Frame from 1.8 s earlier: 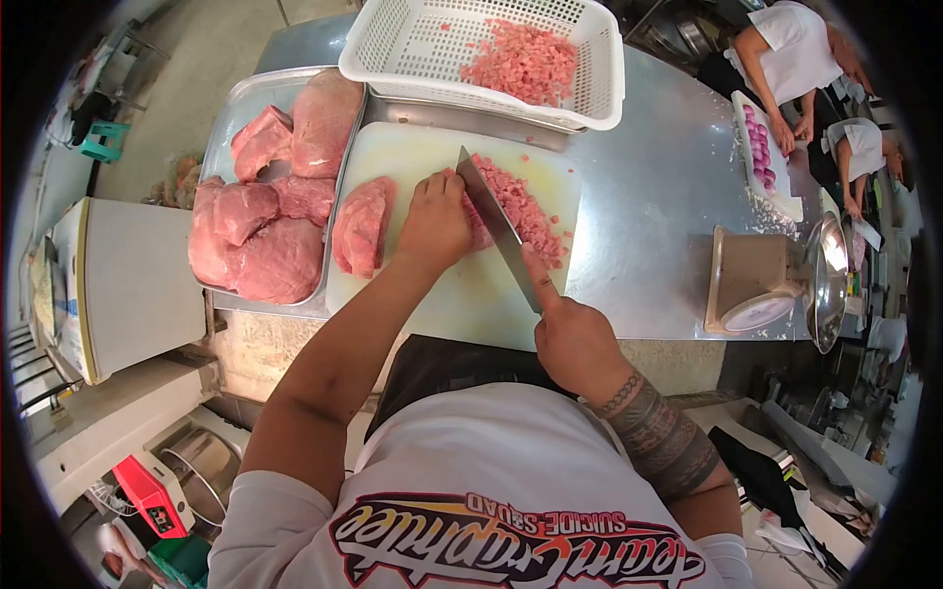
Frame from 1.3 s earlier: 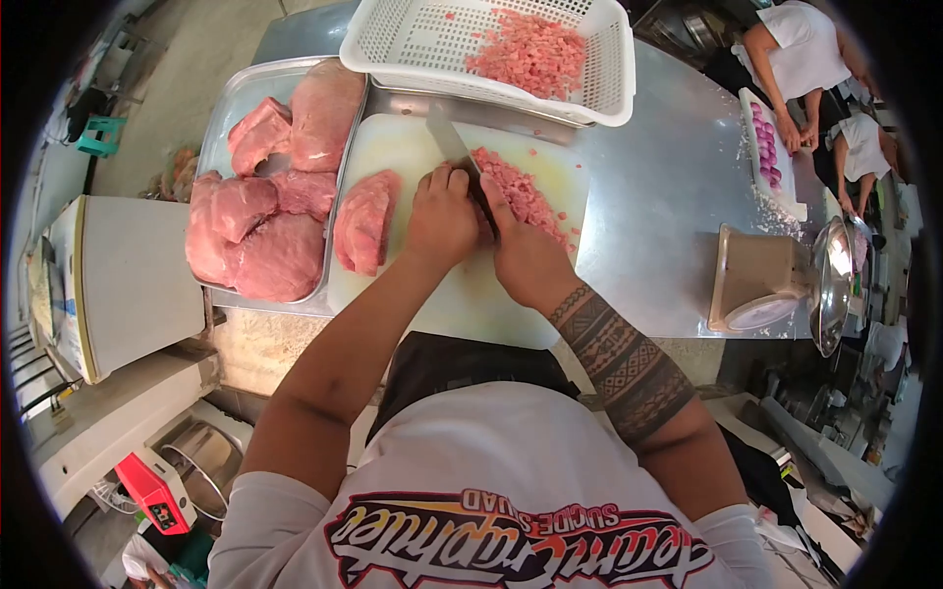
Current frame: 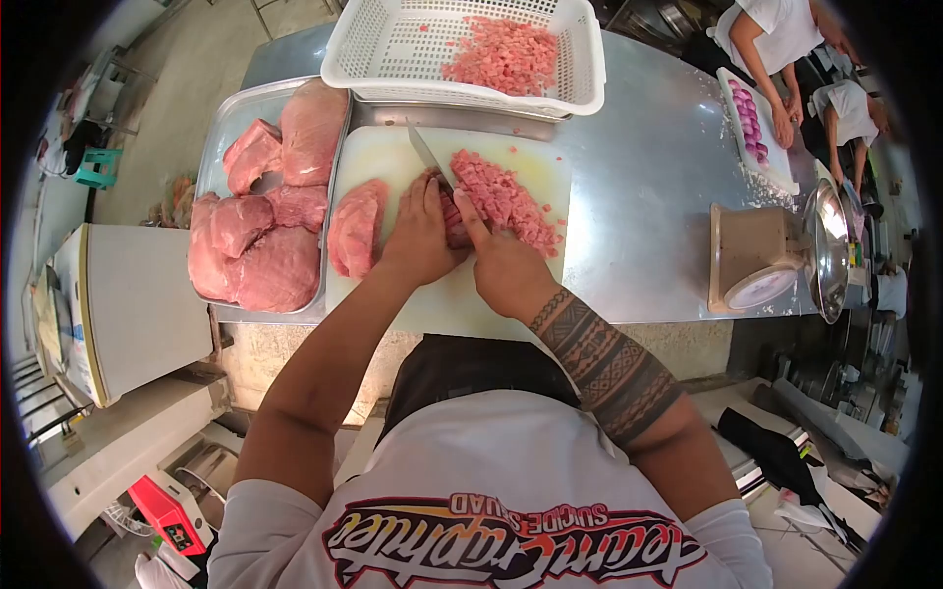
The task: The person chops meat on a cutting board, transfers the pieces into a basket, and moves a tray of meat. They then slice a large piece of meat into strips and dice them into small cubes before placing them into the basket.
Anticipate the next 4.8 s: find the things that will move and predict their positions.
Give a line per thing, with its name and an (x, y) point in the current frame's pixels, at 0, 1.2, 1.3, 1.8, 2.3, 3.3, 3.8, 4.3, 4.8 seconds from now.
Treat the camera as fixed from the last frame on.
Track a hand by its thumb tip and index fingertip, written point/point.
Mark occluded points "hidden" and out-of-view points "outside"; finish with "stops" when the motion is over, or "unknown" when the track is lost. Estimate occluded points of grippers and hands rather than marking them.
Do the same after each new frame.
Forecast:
steel cleaver: (439, 172) (437, 179) (428, 171) (470, 239) (431, 178) (429, 188) (423, 189) (431, 216) (416, 182)
left hand: (470, 246)/(435, 177) (455, 219)/(445, 201) (452, 219)/(445, 203) (436, 221)/(437, 205) (439, 220)/(437, 203) (423, 230)/(424, 213) (432, 225)/(432, 210) (418, 222)/(423, 214) (420, 223)/(427, 219)
right hand: (486, 258)/(466, 194) (498, 276)/(472, 207) (491, 265)/(464, 197) (536, 338)/(511, 258) (482, 259)/(462, 190) (485, 280)/(462, 206) (484, 294)/(461, 222) (493, 324)/(469, 241) (474, 290)/(451, 219)

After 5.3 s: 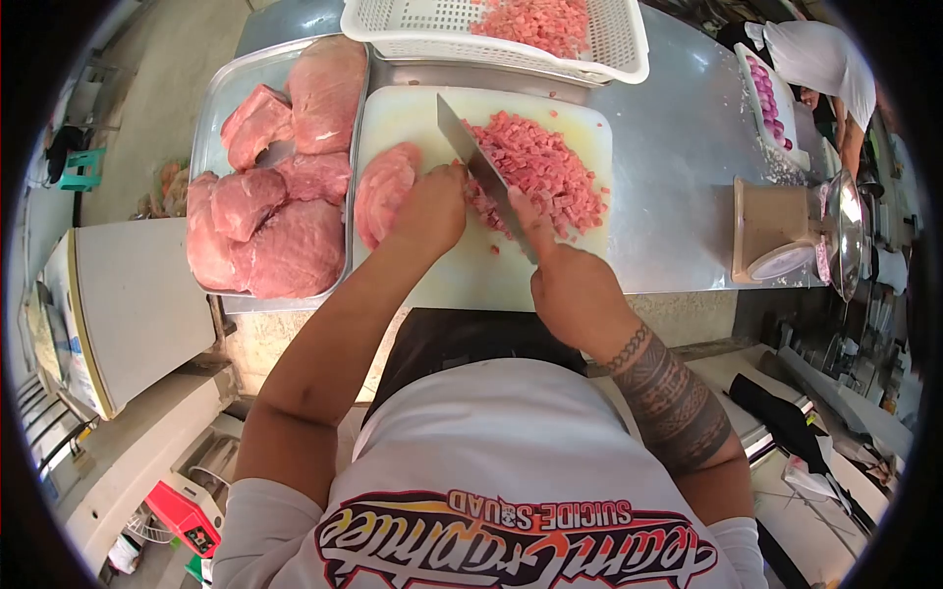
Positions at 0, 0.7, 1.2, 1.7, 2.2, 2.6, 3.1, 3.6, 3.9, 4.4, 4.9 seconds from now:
steel cleaver: (480, 172) (487, 161) (606, 158) (623, 176) (622, 205) (551, 268) (596, 254) (617, 185) (650, 191) (508, 194) (614, 208)
pile of diced meat: (538, 174) (547, 168) (528, 181) (514, 194) (511, 190) (499, 188) (531, 167) (545, 6) (542, 12) (495, 216) (524, 219)
left hand: (457, 190)/(461, 186) (461, 224)/(468, 216) (499, 124)/(475, 102) (535, 276)/(502, 192) (578, 269)/(546, 202) (575, 260)/(540, 204) (613, 239)/(598, 178) (577, 28)/outside (488, 119)/(468, 82) (484, 245)/(451, 198) (543, 265)/(529, 193)
right hand: (548, 274)/(523, 190) (543, 240)/(534, 166) (640, 237)/(640, 210) (654, 248)/(646, 230) (638, 270)/(631, 252) (550, 298)/(546, 280) (588, 288)/(582, 260) (643, 269)/(630, 246) (667, 270)/(671, 256) (589, 249)/(586, 240) (640, 270)/(630, 249)

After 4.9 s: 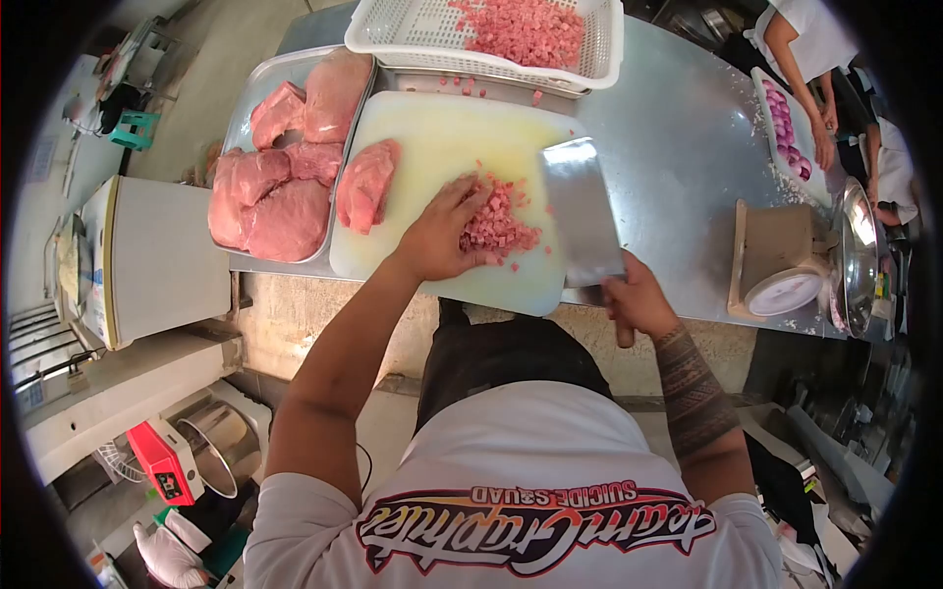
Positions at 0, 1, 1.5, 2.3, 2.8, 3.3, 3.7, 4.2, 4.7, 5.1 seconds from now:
steel cleaver: (582, 212) (563, 85) (599, 181) (460, 159) (571, 165) (551, 205) (553, 210) (561, 224) (591, 252) (651, 274)
pile of diced meat: (495, 219) (538, 1) (527, 29) stops
left hand: (495, 258)/(487, 188) (562, 0)/outside (498, 177)/(504, 132) (481, 167)/(439, 118) (684, 271)/(691, 243) (426, 340)/(452, 320) (426, 80)/(429, 81) (448, 95)/(434, 70) (536, 111)/(529, 92) (589, 118)/(589, 114)
right hand: (604, 277)/(599, 257) (588, 155)/(580, 143) (603, 247)/(600, 236) (489, 255)/(500, 246) (579, 278)/(588, 276) (553, 292)/(566, 285) (550, 296)/(564, 290) (552, 307)/(565, 303) (572, 329)/(583, 325) (624, 336)/(627, 328)

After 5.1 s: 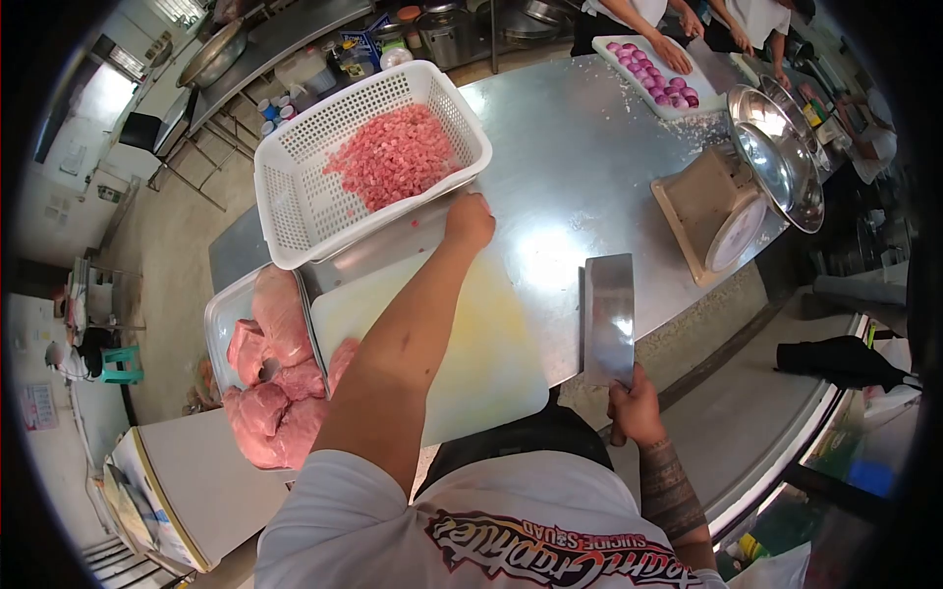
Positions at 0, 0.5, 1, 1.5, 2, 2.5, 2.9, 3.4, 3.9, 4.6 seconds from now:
steel cleaver: (609, 320) (619, 320) (587, 317) (619, 339) (633, 343) (598, 330) (529, 335) (510, 348) (440, 335) (404, 338)
slab of raw meat: (343, 362) (343, 362) (343, 362) (343, 362) (343, 362) (343, 362) (343, 362) (348, 387) (402, 358) (400, 355)
left hand: (486, 215)/(484, 210) (362, 222)/(360, 222) (404, 246)/(402, 248) (451, 220)/(438, 203) (481, 211)/(485, 210) (383, 198)/(379, 200) (371, 275)/(372, 270) (355, 389)/(342, 375) (425, 380)/(400, 344) (433, 382)/(402, 346)
right hand: (614, 384)/(613, 375) (628, 385)/(628, 377) (606, 381)/(607, 377) (624, 402)/(625, 396) (635, 408)/(636, 399) (612, 399)/(612, 389) (569, 399)/(574, 384) (563, 411)/(566, 387) (507, 387)/(505, 369) (487, 387)/(481, 373)

